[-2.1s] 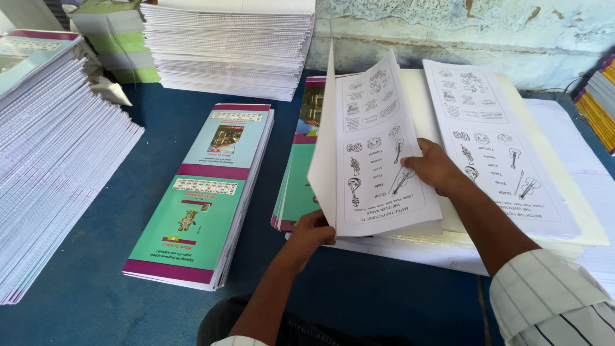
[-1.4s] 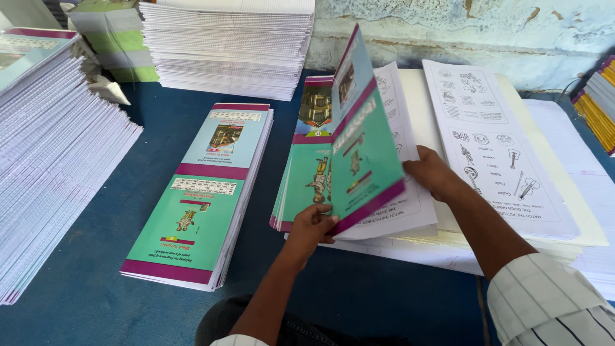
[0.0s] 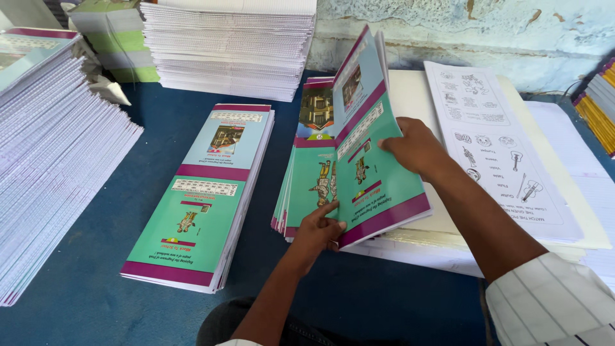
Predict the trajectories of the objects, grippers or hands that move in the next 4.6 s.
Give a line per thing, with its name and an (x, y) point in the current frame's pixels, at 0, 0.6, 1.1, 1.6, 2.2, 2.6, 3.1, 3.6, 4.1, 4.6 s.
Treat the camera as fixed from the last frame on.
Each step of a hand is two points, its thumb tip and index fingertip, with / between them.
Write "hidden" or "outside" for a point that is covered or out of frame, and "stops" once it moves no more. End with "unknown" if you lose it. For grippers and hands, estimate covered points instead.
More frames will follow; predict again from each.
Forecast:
green and blue notebook cover: (368, 135) (364, 142) (357, 131) (375, 153) (410, 170) (409, 182) (412, 177) (412, 176) (404, 167) (366, 153)
left hand: (345, 223)/(336, 203) (347, 222)/(333, 206) (322, 175)/(325, 170) (339, 174)/(338, 161) (368, 209)/(369, 188) (368, 233)/(363, 209) (356, 236)/(354, 220) (356, 246)/(351, 229) (354, 243)/(348, 234) (322, 215)/(317, 197)
right hand: (382, 144)/(382, 137) (380, 154)/(378, 138) (406, 192)/(404, 162) (418, 229)/(415, 208) (440, 220)/(438, 204) (438, 224)/(437, 206) (441, 215)/(443, 202) (436, 222)/(437, 207) (427, 234)/(423, 227) (400, 214)/(399, 209)

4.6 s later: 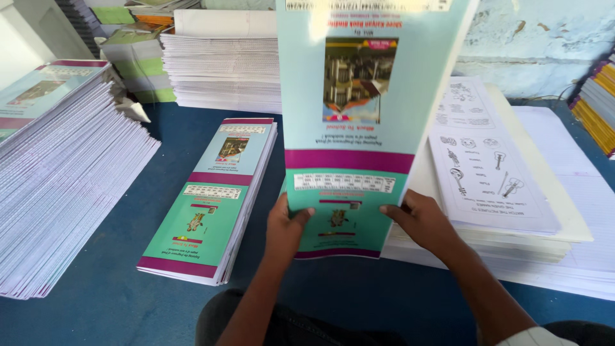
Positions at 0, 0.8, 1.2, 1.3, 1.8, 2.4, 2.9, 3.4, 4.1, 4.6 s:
green and blue notebook cover: (350, 154) (250, 116) (218, 143) (211, 152) (211, 180) (212, 184) (215, 184) (211, 185) (217, 186) (217, 186)
green and blue notebook cover: (300, 158) (300, 158) (300, 158) (300, 158) (300, 158) (300, 158) (300, 158) (300, 158) (300, 158) (316, 153)
left hand: (312, 210)/(308, 194) (210, 162)/(201, 141) (177, 177)/(170, 158) (173, 184)/(165, 165) (178, 206)/(172, 191) (178, 214)/(168, 199) (179, 211)/(176, 202) (176, 210)/(169, 191) (258, 196)/(256, 186) (288, 210)/(282, 200)
right hand: (383, 208)/(384, 204) (271, 169)/(273, 168) (228, 191)/(229, 178) (224, 196)/(225, 182) (222, 213)/(226, 200) (228, 218)/(238, 207) (232, 220)/(249, 211) (228, 215)/(245, 203) (291, 181)/(289, 171) (318, 227)/(329, 202)

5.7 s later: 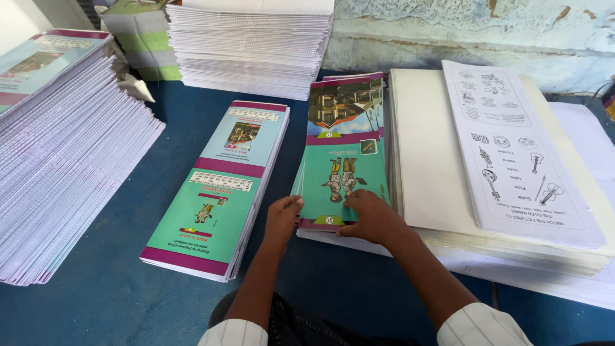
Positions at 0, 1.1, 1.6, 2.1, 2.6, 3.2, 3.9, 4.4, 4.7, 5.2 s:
green and blue notebook cover: (345, 151) (340, 150) (340, 146) (354, 148) (356, 144) (351, 145) stops
left hand: (301, 200)/(301, 197) (294, 199)/(292, 205) (291, 184)/(297, 184) (340, 212)/(341, 208) (333, 208)/(333, 209) (332, 203)/(341, 212) (347, 221)/(344, 215) (349, 223)/(347, 218) stops
right hand: (337, 238)/(346, 204) (354, 192)/(353, 191) (378, 195)/(379, 197) (389, 202)/(388, 206) (403, 218)/(396, 222) (401, 223)/(392, 226) (408, 222)/(414, 249) (447, 201)/(460, 219) (466, 200)/(484, 192) (477, 195)/(489, 196)

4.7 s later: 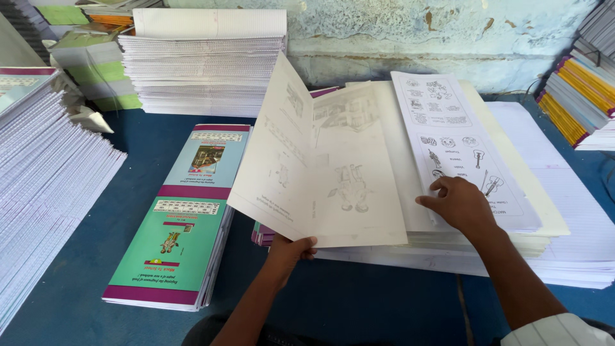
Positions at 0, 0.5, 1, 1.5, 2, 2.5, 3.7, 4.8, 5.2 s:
green and blue notebook cover: (313, 163) (311, 161) (312, 160) (311, 160) (312, 160) (313, 160) (310, 164) (314, 153) (331, 151)
bundle of printed white pages: (454, 143) (451, 141) (420, 153) (415, 154) (417, 156) (417, 155) (395, 152) (357, 158) (373, 159)
left hand: (313, 237)/(311, 232) (315, 238)/(314, 235) (316, 238)/(315, 235) (317, 239)/(317, 236) (318, 240)/(316, 237) (318, 240)/(316, 237) (319, 245)/(318, 230) (316, 252)/(310, 217) (314, 234)/(313, 218)
right hand: (419, 201)/(435, 191) (429, 195)/(440, 194) (384, 194)/(396, 200) (390, 196)/(403, 190) (429, 193)/(460, 197) (430, 193)/(457, 194) (415, 171)/(422, 165) (370, 171)/(371, 164) (374, 165)/(377, 167)

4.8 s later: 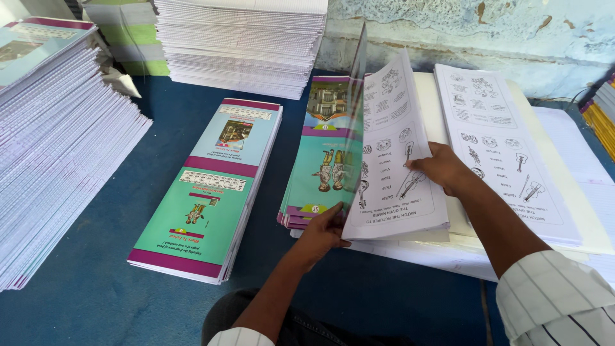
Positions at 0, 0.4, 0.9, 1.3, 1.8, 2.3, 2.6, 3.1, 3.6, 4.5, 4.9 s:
green and blue notebook cover: (354, 139) (370, 139) (383, 140) (385, 138) (372, 135) (370, 136) (377, 119) (388, 125) (414, 151) (427, 177) (427, 176)
bundle of printed white pages: (396, 149) (411, 153) (420, 158) hidden hidden hidden hidden hidden hidden hidden hidden
left hand: (345, 239)/(340, 203) (344, 220)/(342, 205) (347, 226)/(342, 204) (345, 225)/(343, 204) (351, 232)/(353, 203) (352, 231)/(349, 203) (342, 207)/(335, 191) (352, 161)/(349, 152) (373, 191)/(373, 172) (377, 226)/(375, 202) (374, 223)/(373, 198)
right hand: (408, 164)/(408, 157) (412, 158)/(412, 161) (427, 133)/(414, 162) (404, 153)/(408, 156) (391, 141)/(390, 138) (392, 148)/(390, 136) (412, 154)/(410, 132) (435, 205)/(430, 182) (442, 215)/(438, 201) (454, 215)/(453, 196) (459, 209)/(457, 195)

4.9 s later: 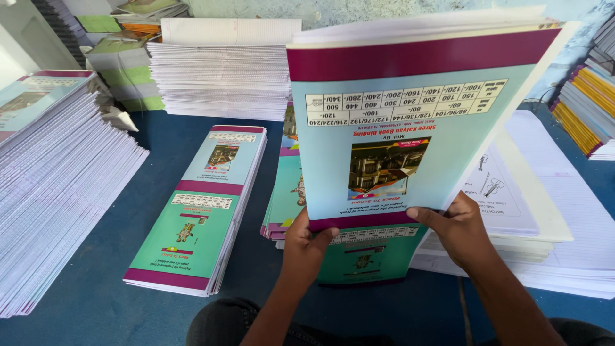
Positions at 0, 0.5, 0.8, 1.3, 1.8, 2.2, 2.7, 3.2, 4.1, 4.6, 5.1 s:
green and blue notebook cover: (382, 183) (387, 188) (389, 187) (385, 188) (382, 186) (381, 184) (376, 182) (375, 169) (254, 126) (196, 151) (195, 185)
left hand: (337, 229)/(335, 207) (342, 227)/(333, 195) (344, 232)/(342, 217) (346, 237)/(345, 225) (347, 240)/(345, 226) (345, 231)/(346, 222) (332, 252)/(330, 239) (324, 233)/(319, 219) (210, 178)/(197, 143) (158, 197)/(146, 170) (159, 220)/(152, 198)
right hand: (414, 210)/(414, 198) (415, 214)/(416, 197) (411, 214)/(413, 198) (413, 222)/(419, 191) (424, 226)/(420, 186) (419, 220)/(411, 211) (409, 235)/(402, 230) (402, 223)/(400, 224) (281, 173)/(279, 166) (223, 187)/(222, 173) (213, 216)/(216, 198)

